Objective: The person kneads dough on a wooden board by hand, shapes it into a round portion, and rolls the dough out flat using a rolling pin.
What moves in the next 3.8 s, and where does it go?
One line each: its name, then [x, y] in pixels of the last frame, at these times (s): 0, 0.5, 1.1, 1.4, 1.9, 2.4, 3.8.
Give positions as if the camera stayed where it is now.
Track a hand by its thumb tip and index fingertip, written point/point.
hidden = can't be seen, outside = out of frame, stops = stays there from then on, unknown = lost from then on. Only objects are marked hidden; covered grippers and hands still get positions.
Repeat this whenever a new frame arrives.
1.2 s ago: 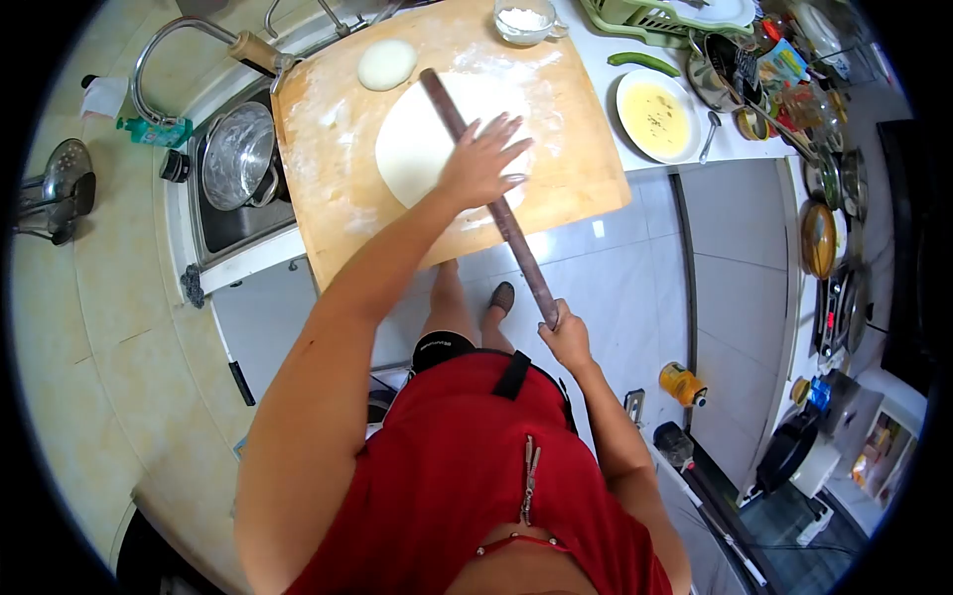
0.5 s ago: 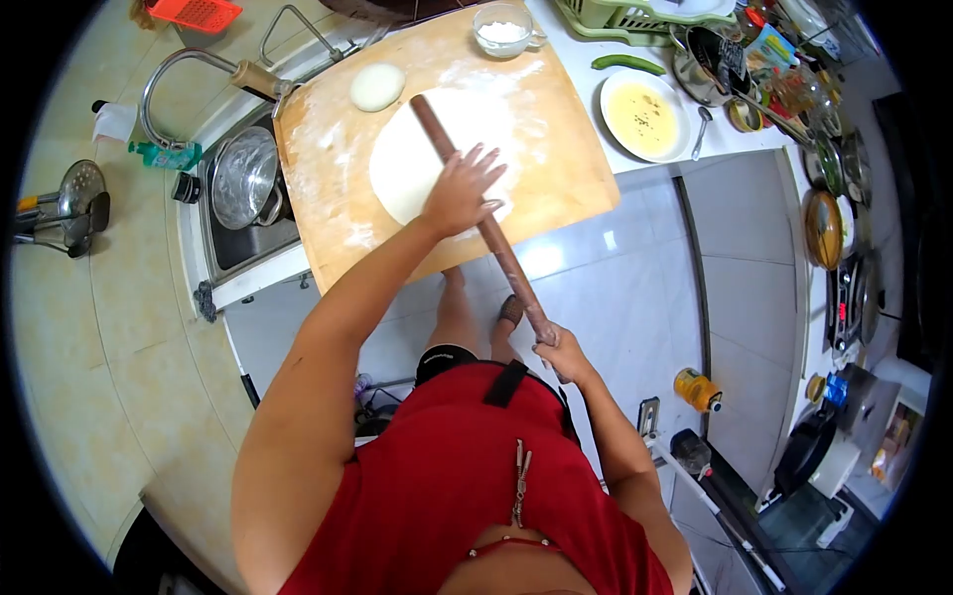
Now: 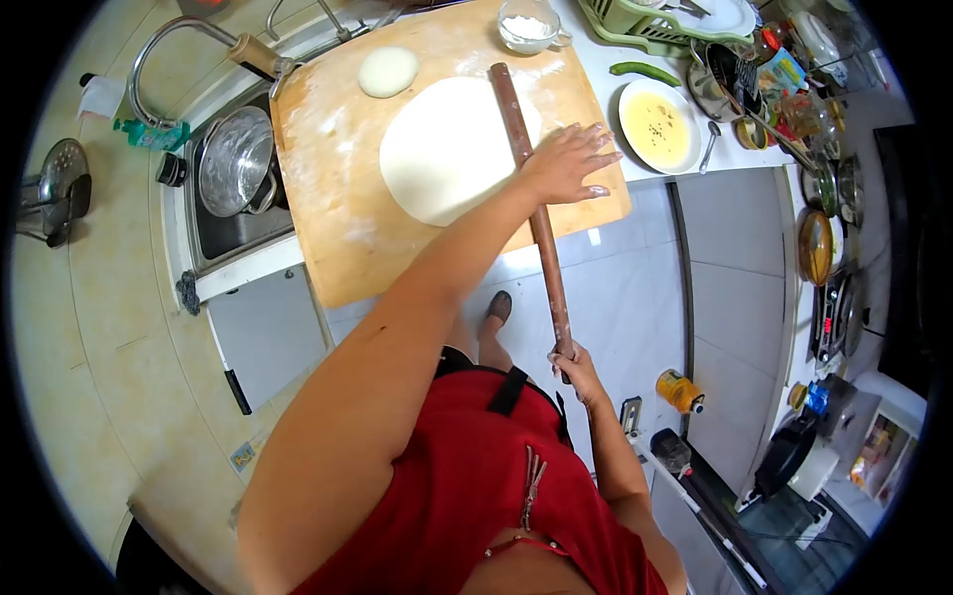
long dark wooden rolling pin: [539, 219] [483, 225] [422, 170] [383, 162] [400, 178] [416, 212] [466, 205]
left hand: [604, 194]/[618, 155] [462, 223]/[469, 182] [356, 210]/[347, 181] [349, 216]/[335, 194] [366, 231]/[351, 201] [377, 263]/[368, 234] [377, 238]/[351, 214]
right hand: [549, 356]/[554, 354] [536, 348]/[549, 340] [530, 153]/[525, 135] [440, 105]/[441, 83] [453, 127]/[457, 89] [507, 161]/[499, 121] [535, 225]/[538, 208]

